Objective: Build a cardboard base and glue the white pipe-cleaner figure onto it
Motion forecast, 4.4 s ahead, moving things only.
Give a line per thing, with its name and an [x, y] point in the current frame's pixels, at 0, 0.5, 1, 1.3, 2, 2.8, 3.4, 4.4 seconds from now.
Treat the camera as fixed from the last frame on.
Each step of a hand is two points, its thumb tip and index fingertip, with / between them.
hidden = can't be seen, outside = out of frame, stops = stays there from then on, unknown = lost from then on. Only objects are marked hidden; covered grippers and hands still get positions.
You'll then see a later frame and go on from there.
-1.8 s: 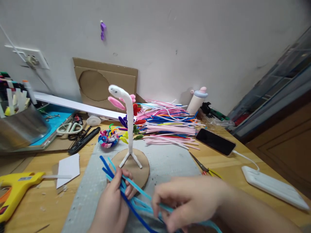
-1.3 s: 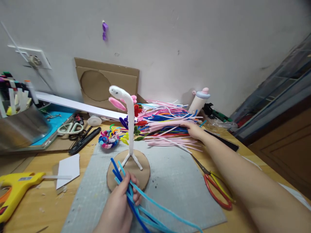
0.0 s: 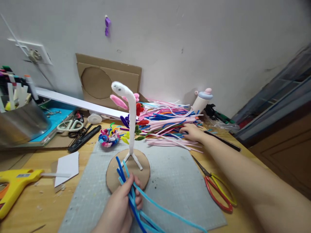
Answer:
bunch of light and dark blue pipe cleaners: [134, 206] [134, 205] [134, 206] [134, 206] [146, 216] [143, 211] [133, 210] [151, 195]
light blue pipe cleaner: [159, 206] [159, 207] [157, 208] [154, 212] hidden hidden hidden hidden
teal pipe cleaner: hidden hidden [177, 119] [236, 124] [170, 212] hidden hidden hidden
white pipe-cleaner figure on round cardboard base: [131, 153] [131, 153] [131, 153] [131, 153] [131, 153] [131, 153] [131, 152] [137, 142]
left hand: [135, 173]/[138, 183] [135, 173]/[139, 185] [135, 175]/[139, 187] [135, 176]/[138, 186] [137, 174]/[138, 170] [142, 179]/[146, 186] [122, 195]/[119, 193] [121, 205]/[124, 187]
right hand: [184, 135]/[180, 134] [181, 135]/[181, 134] [184, 121]/[184, 122] [198, 125]/[197, 124] [150, 197]/[153, 198] [140, 226]/[135, 186] [152, 223]/[141, 200] [169, 146]/[161, 144]

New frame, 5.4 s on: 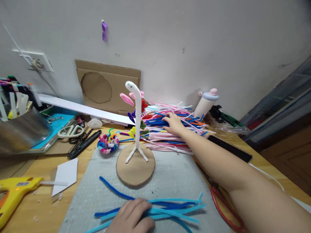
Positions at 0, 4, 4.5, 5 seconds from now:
thick bundle of dark blue pipe cleaners: [168, 120] [197, 84] [283, 41] [310, 113]
orange pipe cleaner: hidden [190, 87] outside [293, 115]
right hand: [163, 127]/[162, 121] [188, 83]/[185, 86] outside/[299, 13] outside

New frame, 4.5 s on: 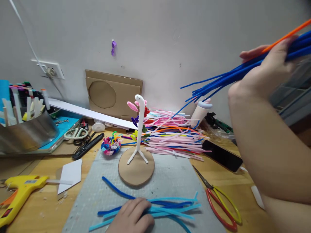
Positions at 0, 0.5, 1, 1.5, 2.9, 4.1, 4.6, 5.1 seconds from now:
thick bundle of dark blue pipe cleaners: [253, 67] [275, 120] [263, 183] hidden [178, 191] [244, 179] outside [194, 224]
orange pipe cleaner: [284, 38] [252, 125] [224, 201] hidden [185, 218] [186, 177] [181, 130] [175, 127]
left hand: [144, 227]/[151, 220] [147, 232]/[153, 214] [179, 183]/[182, 160] [174, 202]/[176, 192] [175, 179]/[176, 177] [161, 151]/[157, 156] [165, 126]/[164, 126] [175, 221]/[186, 188]
right hand: [290, 47]/[260, 50] outside [264, 130]/[257, 127] unknown

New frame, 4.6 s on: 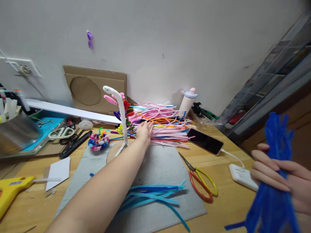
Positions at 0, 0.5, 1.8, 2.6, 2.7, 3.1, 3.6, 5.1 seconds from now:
thick bundle of dark blue pipe cleaners: [276, 184] [169, 202] [124, 191] stops
left hand: [150, 119]/[150, 119] [155, 202]/[165, 172] [134, 215]/[143, 185] [133, 216]/[143, 185] [133, 216]/[142, 185] [133, 215]/[142, 185] [133, 214]/[141, 185] [137, 213]/[142, 184]
right hand: [261, 160]/[260, 151] [155, 205]/[149, 210] [163, 134]/[158, 132] [163, 126]/[162, 128] [163, 129]/[163, 129] [167, 129]/[161, 128] [166, 130]/[160, 128] [159, 132]/[159, 127]

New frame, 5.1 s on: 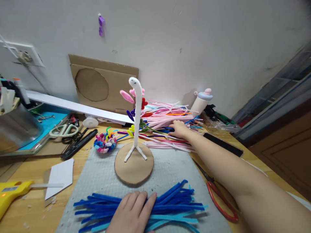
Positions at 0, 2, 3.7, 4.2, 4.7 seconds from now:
small bunch of blue and teal pipe cleaners: [187, 126] [205, 165] [136, 198] [134, 195] [132, 196]
black pipe cleaner: hidden [203, 166] [152, 211] [148, 209] [144, 208]
left hand: [152, 230]/[156, 195] [142, 223]/[138, 193] [116, 207]/[121, 206] [99, 212]/[116, 202] [128, 217]/[139, 207]
right hand: [169, 133]/[168, 129] [231, 182]/[218, 175] [165, 187]/[161, 196] [153, 189]/[143, 183] [155, 215]/[143, 209]

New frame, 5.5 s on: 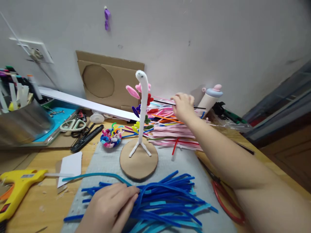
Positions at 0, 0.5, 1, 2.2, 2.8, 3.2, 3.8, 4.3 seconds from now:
few dark blue pipe cleaners: hidden hidden [147, 130] [158, 123] [159, 125] [163, 123] [174, 105] [251, 63]
right hand: [173, 108]/[170, 103] [161, 123]/[156, 124] [158, 131]/[155, 128] [166, 125]/[160, 126] [161, 128]/[158, 127] [164, 123]/[161, 123] [169, 108]/[166, 113] [246, 55]/[223, 68]

